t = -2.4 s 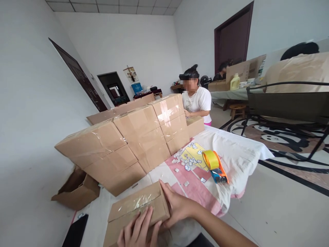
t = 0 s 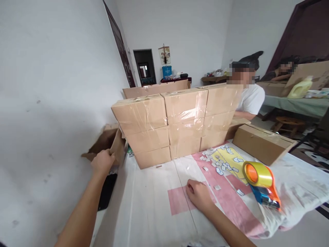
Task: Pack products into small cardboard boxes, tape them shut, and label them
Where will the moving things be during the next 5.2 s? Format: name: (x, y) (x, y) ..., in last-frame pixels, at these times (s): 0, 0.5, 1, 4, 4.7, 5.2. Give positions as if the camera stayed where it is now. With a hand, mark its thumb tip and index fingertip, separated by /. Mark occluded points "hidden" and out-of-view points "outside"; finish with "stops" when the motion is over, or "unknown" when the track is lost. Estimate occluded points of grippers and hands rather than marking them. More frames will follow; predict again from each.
small cardboard box with glossy flaps: (107, 147) (135, 217) (177, 214) (175, 200) stops
left hand: (113, 154)/(110, 155) outside/(127, 246) (147, 239)/(152, 220) (172, 199)/(180, 187) (154, 189)/(154, 176) (158, 179)/(162, 174)
right hand: (190, 185)/(190, 190) (189, 217)/(182, 182) (196, 227)/(190, 207) (194, 219)/(197, 174) (195, 215)/(198, 178) (197, 216)/(197, 181)

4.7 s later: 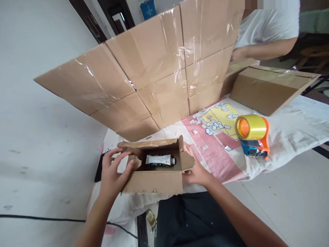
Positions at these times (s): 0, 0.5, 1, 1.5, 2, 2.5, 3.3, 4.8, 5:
small cardboard box with glossy flaps: (154, 167) (156, 164) (155, 165) (159, 160) (158, 156) (157, 157) (155, 163) stops
orange and blue tape dispenser with yellow roll: (253, 135) (253, 135) (253, 135) (253, 135) (250, 136) (237, 154) (216, 185) (219, 140) (223, 141)
left hand: (131, 161)/(130, 150) (132, 153)/(138, 147) (132, 176)/(132, 156) (137, 163)/(140, 153) (159, 168)/(154, 154) (164, 174)/(164, 166) (214, 210)/(216, 201) (126, 211)/(122, 181) (128, 212)/(134, 184)
right hand: (176, 175)/(178, 144) (176, 176)/(175, 148) (177, 158)/(179, 153) (180, 152)/(169, 147) (249, 131)/(281, 119) unknown

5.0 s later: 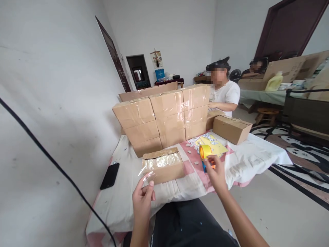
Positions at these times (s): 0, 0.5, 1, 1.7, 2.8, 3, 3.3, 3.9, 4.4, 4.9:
strip of clear tape: (147, 174) (170, 196) (178, 206) (180, 200) (151, 161) (150, 160) (152, 157) (155, 158) (153, 160) (152, 159)
left hand: (152, 181)/(150, 174) (171, 198)/(171, 197) (167, 196)/(169, 196) (170, 197)/(171, 202) (157, 173)/(155, 166) (157, 174)/(156, 167) (156, 173)/(152, 167) (158, 169)/(151, 159) (158, 169)/(149, 157) (158, 169)/(154, 164)
right hand: (206, 159)/(207, 158) (166, 201)/(166, 205) (190, 207)/(188, 205) (188, 193)/(188, 188) (150, 157)/(148, 153) (150, 158)/(148, 155) (153, 154)/(151, 150) (156, 155)/(154, 152) (155, 159)/(152, 145) (154, 159)/(152, 158)

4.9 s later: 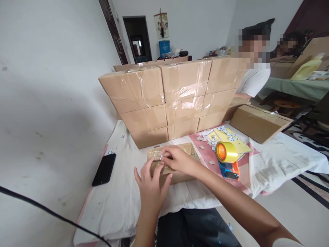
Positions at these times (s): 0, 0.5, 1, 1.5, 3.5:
left hand: (168, 173)/(163, 166) (167, 174)/(164, 171) (166, 176)/(161, 169) (153, 167)/(149, 163) (158, 149)/(143, 145)
right hand: (164, 159)/(161, 159) (163, 157)/(163, 159) (186, 152)/(186, 139) (187, 175)/(194, 147) (186, 177)/(195, 149)

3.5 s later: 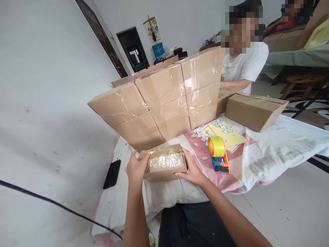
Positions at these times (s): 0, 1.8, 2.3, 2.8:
small cardboard box with glossy flaps: (164, 163) (269, 197) (328, 141) (292, 130)
right hand: (175, 174)/(182, 147) outside outside (300, 143)/outside

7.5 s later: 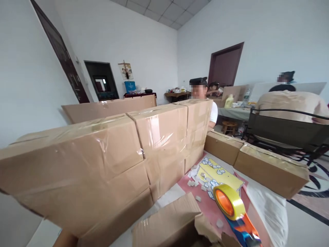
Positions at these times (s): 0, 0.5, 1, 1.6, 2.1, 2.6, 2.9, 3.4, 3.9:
small cardboard box with torn flaps: hidden (179, 233) outside outside outside outside outside outside outside

